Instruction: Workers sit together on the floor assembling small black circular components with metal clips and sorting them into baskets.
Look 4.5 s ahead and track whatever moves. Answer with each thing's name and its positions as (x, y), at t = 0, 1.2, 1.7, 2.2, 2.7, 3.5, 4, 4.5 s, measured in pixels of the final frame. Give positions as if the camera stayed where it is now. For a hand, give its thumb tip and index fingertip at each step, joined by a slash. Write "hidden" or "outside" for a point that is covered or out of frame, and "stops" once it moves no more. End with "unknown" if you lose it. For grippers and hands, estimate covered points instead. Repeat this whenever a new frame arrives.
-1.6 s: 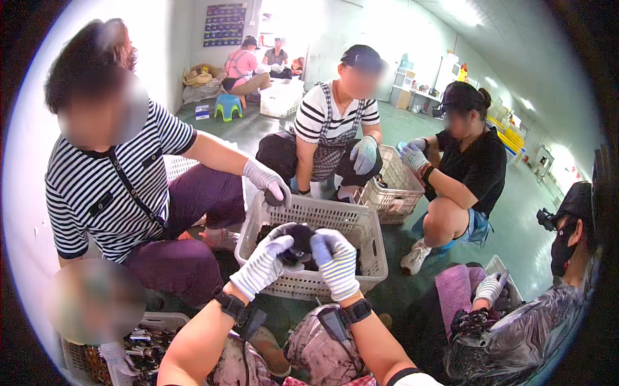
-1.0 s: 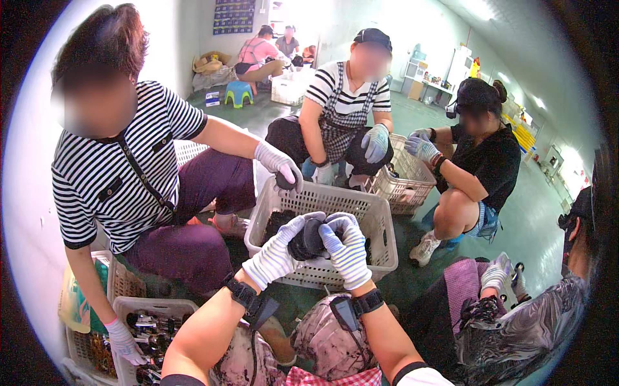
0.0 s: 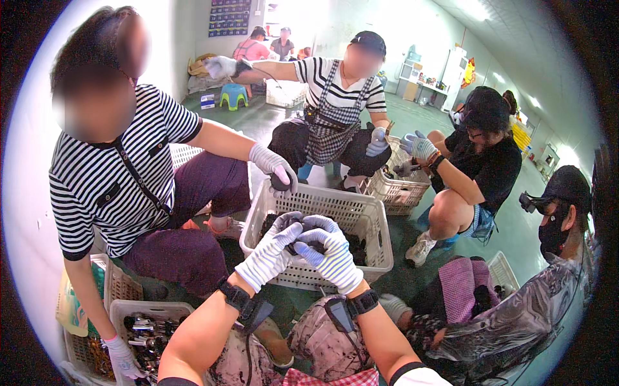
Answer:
black round cap: (298, 237) (287, 239) (279, 245) (261, 254) (255, 252) (309, 264) (289, 241) (289, 245)
metal clip with stem: hidden hidden hidden hidden hidden (383, 267) (307, 213) (308, 239)
left hand: (291, 223)/(298, 217) (281, 223)/(290, 225) (276, 230)/(279, 227) (256, 235)/(267, 235) (255, 236)/(270, 239) (315, 247)/(322, 244) (287, 227)/(302, 220) (294, 237)/(300, 224)
right hand: (296, 249)/(301, 240) (284, 250)/(293, 246) (289, 247)/(290, 247) (368, 279)/(364, 283) (315, 304)/(317, 294) (389, 254)/(388, 240) (327, 212)/(324, 205) (300, 245)/(296, 223)

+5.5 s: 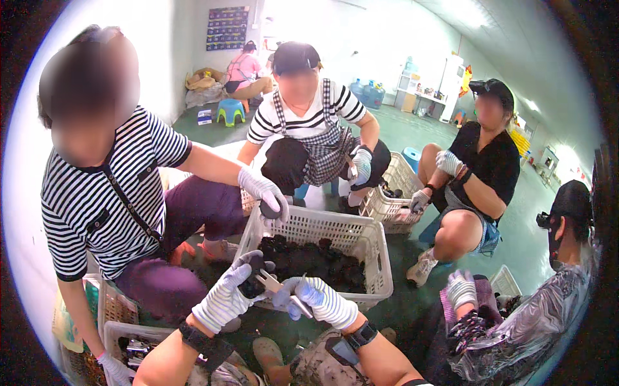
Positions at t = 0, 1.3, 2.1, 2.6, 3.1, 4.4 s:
black round cap: (252, 280) (241, 273) (226, 289) (240, 306) (304, 253) hidden
metal clip with stem: (283, 293) (271, 300) (255, 322) (270, 328) (291, 286) hidden
black round cap: hidden hidden hidden hidden (259, 325) (151, 376)
left hand: (243, 266)/(259, 255) (226, 263)/(251, 252) (223, 293)/(237, 273) (244, 314)/(249, 295) (262, 310)/(277, 297) (160, 375)/(150, 364)
right hand: (304, 283)/(278, 301) (290, 294)/(271, 307) (247, 305)/(246, 323) (257, 313)/(250, 327) (301, 281)/(282, 276) (313, 253)/(293, 240)

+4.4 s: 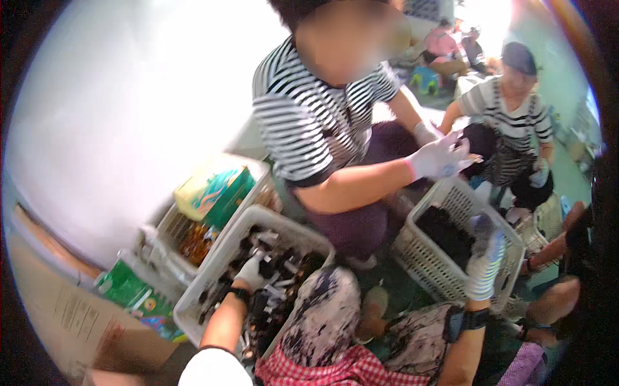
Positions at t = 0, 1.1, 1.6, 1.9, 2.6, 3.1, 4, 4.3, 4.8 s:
black round cap: hidden hidden hidden (431, 240) (429, 225) (425, 226) (412, 229) (415, 234) (411, 241)
metal clip with stem: hidden hidden hidden hidden hidden hidden (394, 320) (406, 327) (473, 283)
black round cap: (265, 268) (443, 239) (419, 262) (422, 250) hidden hidden hidden hidden hidden
left hand: (275, 271)/(273, 259) (452, 210)/(460, 230) (435, 248)/(433, 257) (433, 228)/(437, 240) (431, 209)/(439, 216) (424, 223)/(432, 211) (416, 206)/(425, 221) (420, 246)/(424, 228) (416, 209)/(430, 239)
right hand: (497, 228)/(484, 213) (468, 228)/(460, 228) (459, 231)/(463, 232) (437, 233)/(434, 230) (421, 236)/(438, 204) (489, 301)/(481, 297) (394, 326)/(400, 324) (407, 329)/(411, 329) (468, 301)/(477, 281)

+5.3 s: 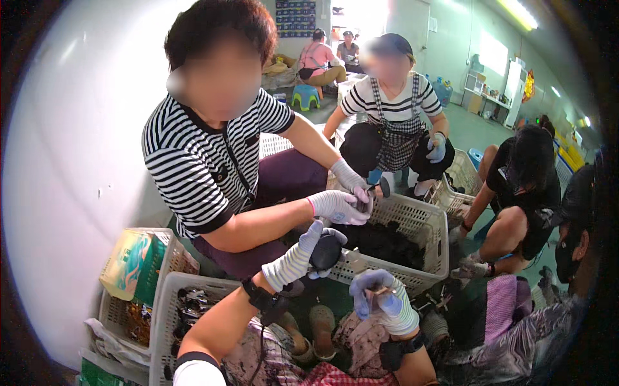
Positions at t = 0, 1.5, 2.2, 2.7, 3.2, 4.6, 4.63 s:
black round cap: (325, 252) (346, 259) (417, 232) (168, 302) hidden hidden hidden
metal clip with stem: (377, 291) (359, 291) (401, 254) (188, 312) hidden hidden hidden
black round cap: hidden hidden hidden (207, 328) (202, 330) (347, 266) (347, 265)
left hand: (316, 220)/(345, 244) (349, 260)/(361, 255) (392, 276)/(397, 264) (192, 311)/(199, 310) (203, 327)/(201, 321) (338, 235)/(357, 254) (338, 235)/(357, 253)
right hand: (374, 290)/(361, 282) (356, 275)/(345, 284) (430, 254)/(404, 233) (422, 253)/(388, 253) (444, 249)/(409, 250) (355, 328)/(357, 327) (356, 328)/(359, 326)

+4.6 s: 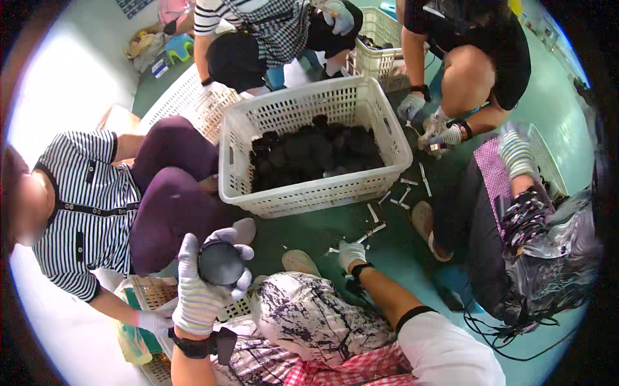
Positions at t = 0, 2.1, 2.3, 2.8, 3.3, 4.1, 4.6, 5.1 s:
black round cap: (221, 262) (273, 263) (262, 259) (215, 283) (202, 285) (200, 259) (201, 250) (158, 220)
metal clip with stem: (336, 251) (320, 269) (329, 276) (262, 340) (251, 334) (253, 292) (250, 294) (182, 259)
left hand: (185, 234)/(228, 235) (282, 246)/(294, 242) (233, 226)/(284, 234) (161, 257)/(239, 246) (154, 285)/(234, 246) (153, 275)/(237, 229) (157, 250)/(221, 225) (214, 290)/(211, 261)
right hand: (341, 254)/(344, 248) (325, 282)/(320, 255) (334, 301)/(327, 276) (302, 372)/(283, 334) (286, 363)/(270, 327) (230, 267)/(244, 288) (232, 260)/(231, 279) (167, 285)/(160, 268)

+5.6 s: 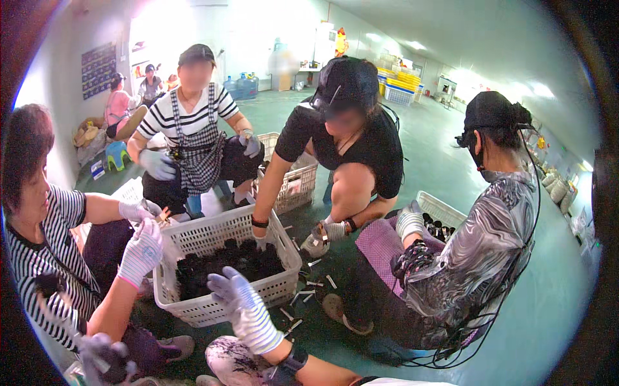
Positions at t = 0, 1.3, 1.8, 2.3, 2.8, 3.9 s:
black round cap: (114, 365) outside outside (192, 330) (198, 321) (207, 326)
metal clip with stem: hidden hidden hidden (290, 333) (297, 324) (236, 318)
left hand: (90, 349)/(103, 337) outside unknown
right hand: (240, 279)/(224, 270) (305, 269)/(293, 277) (225, 277)/(229, 275) (294, 337)/(292, 329) (293, 333)/(290, 326) (271, 311)/(257, 315)

